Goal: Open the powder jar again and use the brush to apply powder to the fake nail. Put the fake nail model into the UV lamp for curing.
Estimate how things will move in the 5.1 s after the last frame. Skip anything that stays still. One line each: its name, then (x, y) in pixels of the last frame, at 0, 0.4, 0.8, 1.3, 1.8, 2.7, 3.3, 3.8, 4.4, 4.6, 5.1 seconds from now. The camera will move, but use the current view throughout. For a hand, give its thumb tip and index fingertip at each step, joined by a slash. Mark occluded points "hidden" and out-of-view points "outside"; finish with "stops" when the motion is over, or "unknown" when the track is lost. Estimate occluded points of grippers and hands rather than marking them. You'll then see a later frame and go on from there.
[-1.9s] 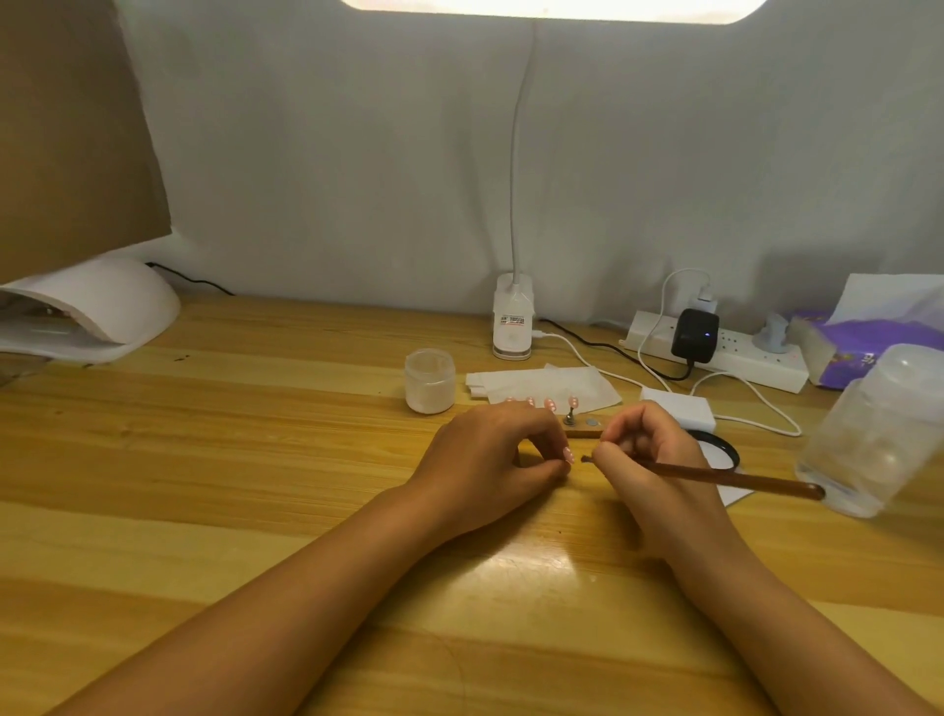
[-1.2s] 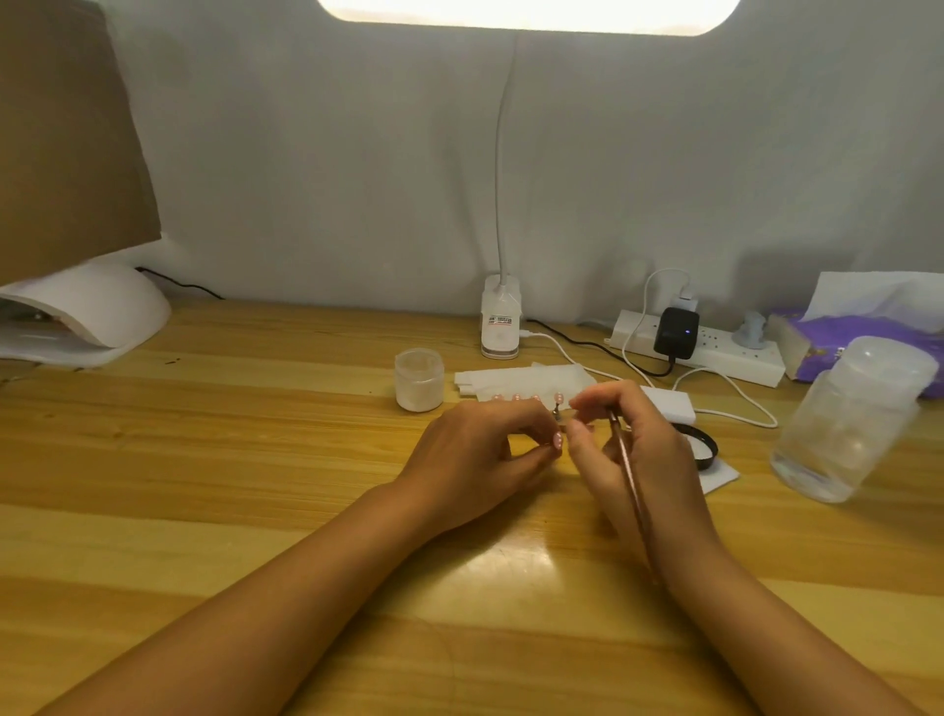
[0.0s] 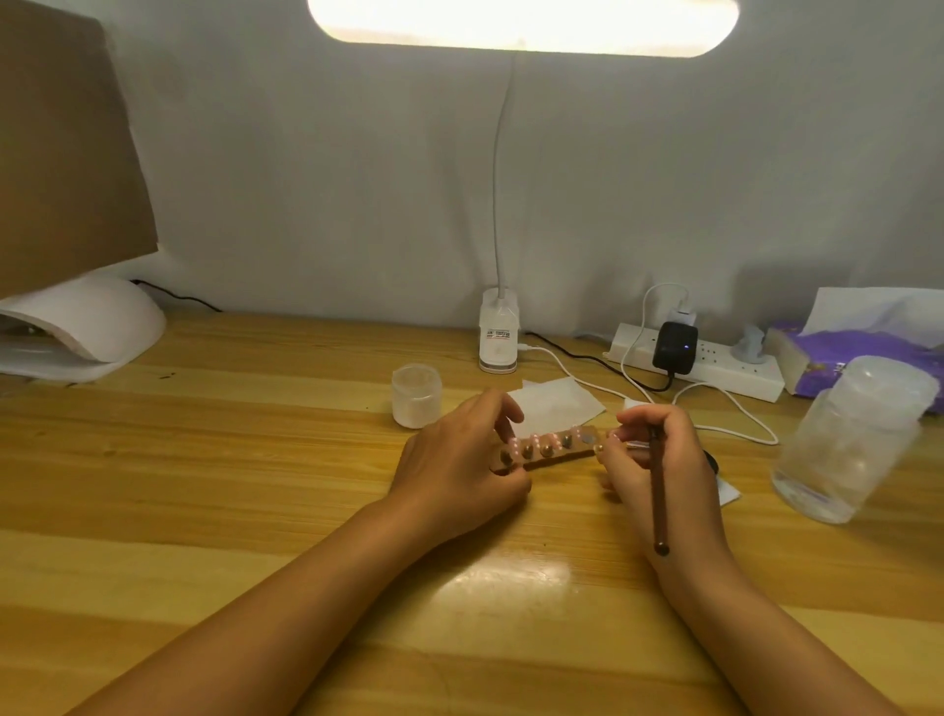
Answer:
brown nail brush: (658, 480) (656, 480) (674, 480) (654, 501) (677, 485) (617, 545) (625, 541) (643, 514) (732, 518) (694, 511) (658, 386)
small frosted powder jar: (416, 397) (416, 397) (416, 397) (416, 397) (414, 398) (537, 460) (578, 498) (584, 502) (462, 376) (412, 392) (422, 390)
black jar lid: (710, 464) (710, 464) (692, 465) (675, 466) (687, 467) (584, 472) (620, 481) (612, 509) (477, 356) (420, 368) (423, 371)
pink fake nail on metal peg: (600, 446) (608, 451) (595, 437) (585, 428) stops
left hand: (526, 467)/(526, 420) (538, 477)/(541, 431) (522, 442)/(514, 405) (485, 419)/(477, 384) (447, 405)/(393, 377) (574, 497)/(556, 412) (605, 509)/(576, 448) (609, 515)/(593, 445) (498, 389)/(453, 328) (436, 384)/(397, 358) (518, 452)/(498, 415)
right hand: (604, 435)/(619, 409) (603, 436)/(621, 413) (631, 412)/(626, 402) (629, 462)/(682, 429) (661, 464)/(721, 443) (550, 502)/(619, 433) (602, 457)/(632, 459) (609, 448)/(626, 473) (682, 414)/(651, 418) (624, 430)/(638, 456) (628, 437)/(626, 421)

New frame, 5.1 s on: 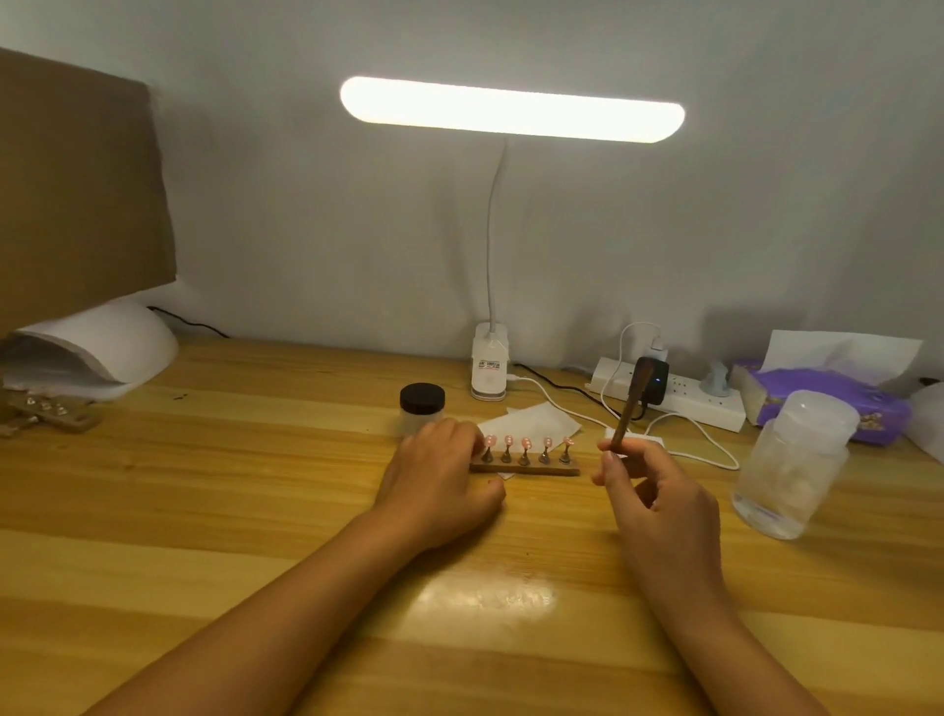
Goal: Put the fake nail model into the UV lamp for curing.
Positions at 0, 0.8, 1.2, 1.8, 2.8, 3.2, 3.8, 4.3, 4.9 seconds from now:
brown nail brush: (628, 413) (583, 466) stops
wooden stand with five fake nails: (525, 466) (517, 411) (545, 413) (571, 463) outside outside outside outside outside
pink fake nail on metal peg: (566, 452) (555, 376) (585, 384) (620, 455) hidden hidden hidden hidden hidden
left hand: (506, 472)/(488, 438) (489, 430)/(484, 416) (512, 433)/(508, 417) (528, 466)/(537, 443) outside outside outside outside outside
right hand: (601, 458)/(600, 444) (594, 468)/(600, 466) (581, 467)/(597, 439) (613, 470)/(617, 431) outside outside outside outside outside

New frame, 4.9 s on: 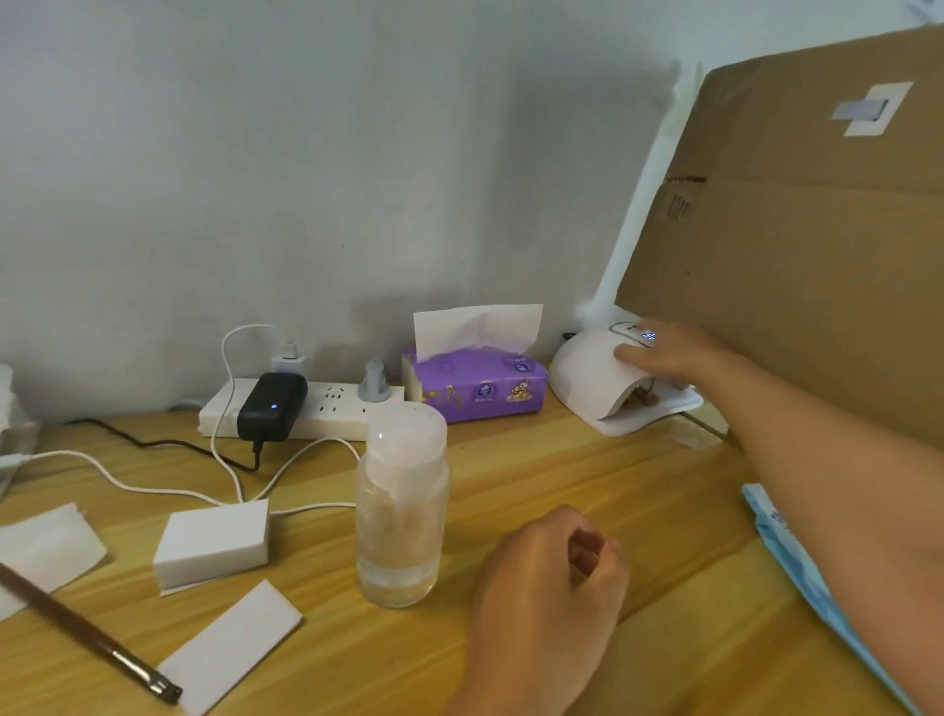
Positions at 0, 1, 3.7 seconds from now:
wooden stand with five fake nails: (643, 396) (647, 397) (662, 410)
left hand: (626, 532)/(612, 550) (633, 533)/(608, 559) (605, 531)/(601, 543)
right hand: (620, 349)/(634, 329) (631, 406)/(653, 410) (664, 420)/(681, 424)

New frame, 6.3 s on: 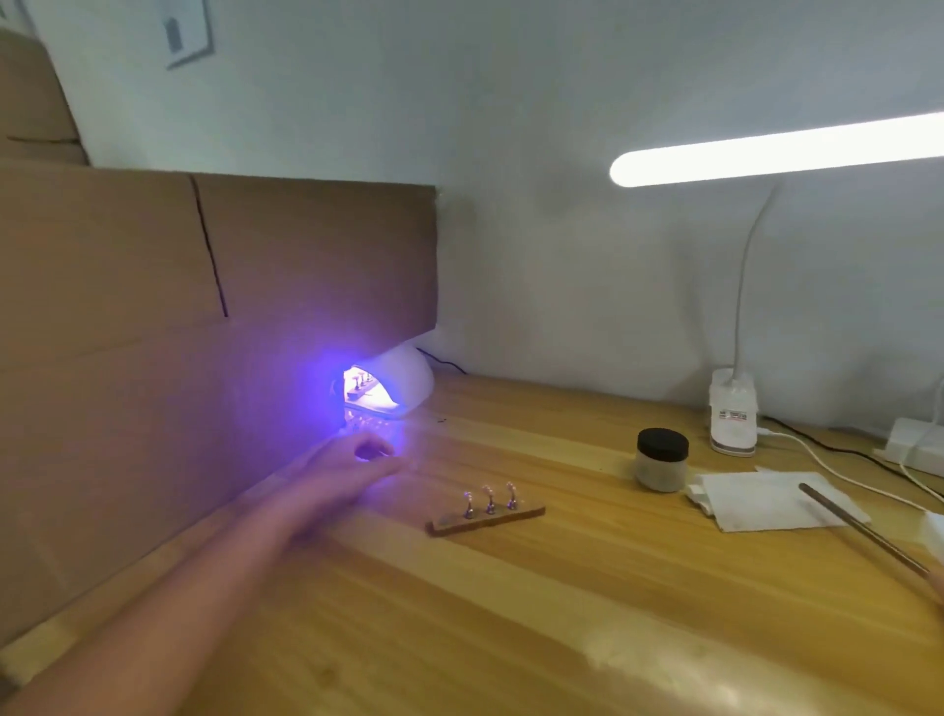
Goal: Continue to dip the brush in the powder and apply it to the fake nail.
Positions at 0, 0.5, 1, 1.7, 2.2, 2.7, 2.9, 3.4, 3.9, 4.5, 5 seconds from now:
brown nail brush: hidden hidden hidden (891, 538) outside outside outside (937, 639) (919, 642) (922, 633) (939, 622)
wooden stand with four fake nails: (487, 520) (487, 520) (487, 520) (496, 519) (822, 622) (808, 602) (794, 592) (832, 609) (849, 609) (854, 602) (855, 595)
pink fake nail on metal peg: hidden hidden hidden (452, 512) (768, 545) (889, 588) (885, 587) (846, 540) (775, 551) (777, 561) (779, 562)

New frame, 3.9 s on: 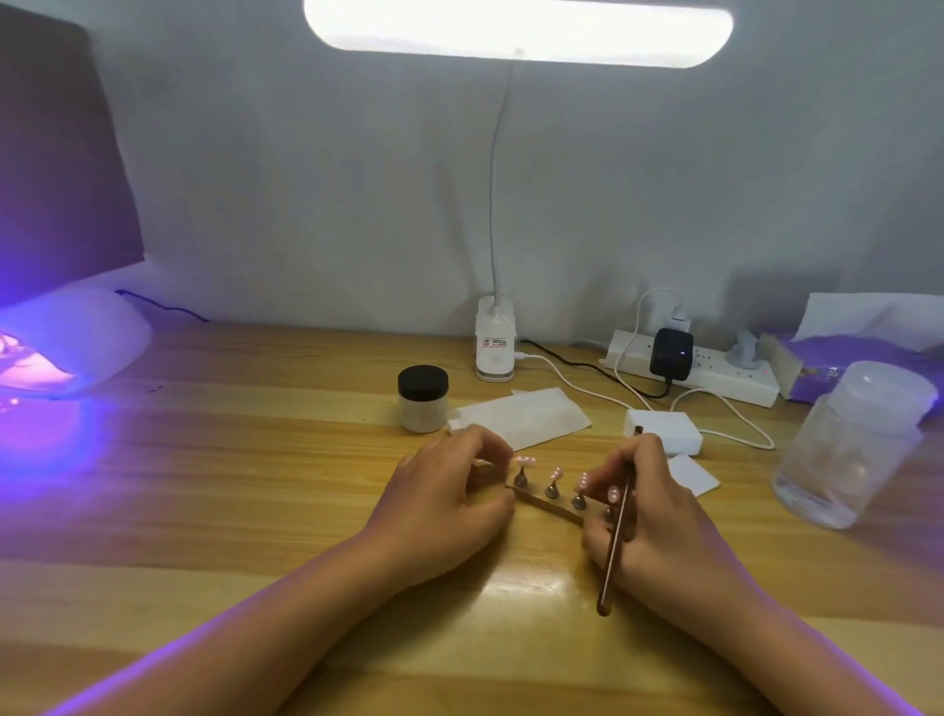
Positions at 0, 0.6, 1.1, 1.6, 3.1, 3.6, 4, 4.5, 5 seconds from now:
brown nail brush: (619, 523) (621, 514) (632, 502) (628, 499) (705, 477) (695, 469) (663, 538) (637, 515) (639, 529)
small frosted powder jar: (423, 404) (423, 404) (428, 405) (424, 401) (497, 425) (486, 418) (515, 445) (536, 467) (534, 461)
black jar lid: (423, 381) (423, 381) (428, 381) (425, 379) (674, 428) (694, 464) (702, 482) stops
left hand: (516, 489)/(520, 458) (538, 491)/(529, 482) (458, 428)/(422, 389) (454, 413)/(414, 371) (538, 453)/(507, 396) (528, 446)/(486, 387) (553, 483)/(514, 409) (564, 508)/(535, 423) (558, 500)/(529, 414)
right hand: (582, 519)/(597, 475) (590, 513)/(609, 471) (591, 501)/(623, 466) (620, 512)/(614, 469) (640, 441)/(698, 408) (657, 453)/(702, 410) (594, 457)/(580, 427) (564, 489)/(580, 489) (569, 504)/(577, 496)

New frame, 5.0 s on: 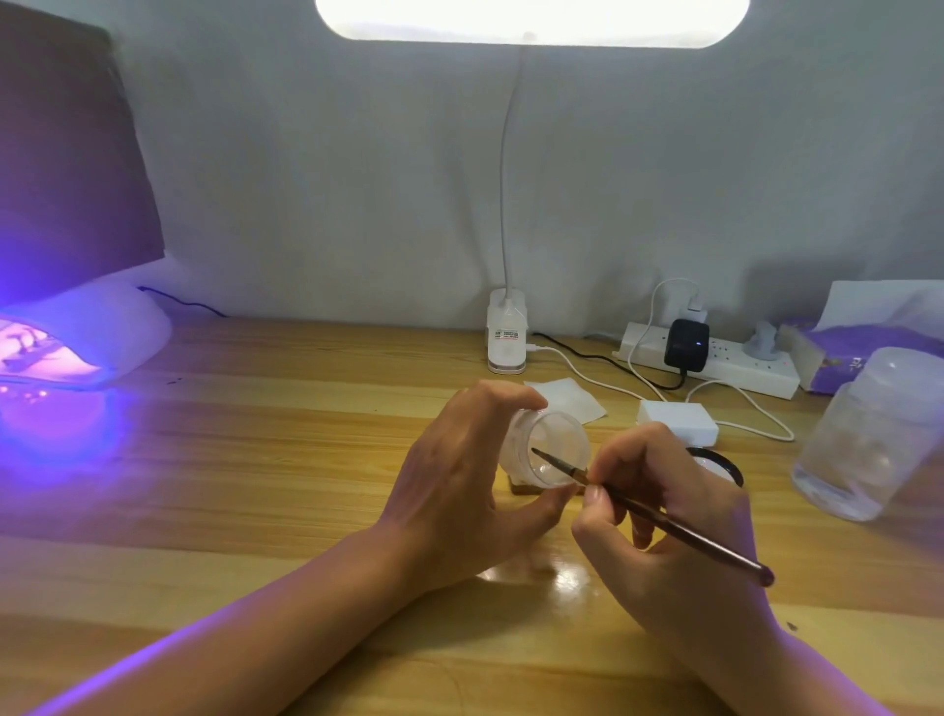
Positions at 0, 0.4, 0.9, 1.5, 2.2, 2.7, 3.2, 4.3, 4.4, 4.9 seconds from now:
brown nail brush: (651, 514) (722, 519) (674, 476) (674, 473) (718, 490) (699, 503) (701, 504) (692, 510) (698, 507) (689, 512)
small frosted powder jar: (544, 449) (523, 426) (463, 416) stops
pink fake nail on metal peg: (524, 466) (524, 466) (524, 466) (531, 458) (544, 484) (549, 496) stops
left hand: (569, 488)/(540, 401) (558, 454)/(516, 389) (493, 436)/(447, 370) (541, 478)/(536, 468) (544, 501)/(551, 491) (546, 509)/(551, 498) (543, 507)/(550, 499) (544, 508)/(550, 499) (545, 510)/(550, 498) (544, 508)/(543, 495)
right hand: (579, 489)/(587, 481) (646, 471)/(647, 456) (608, 449)/(600, 453) (618, 451)/(581, 453) (604, 454)/(621, 466) (594, 452)/(601, 464) (584, 447)/(603, 477) (575, 468)/(598, 490) (579, 482)/(600, 495) (568, 473)/(594, 485)

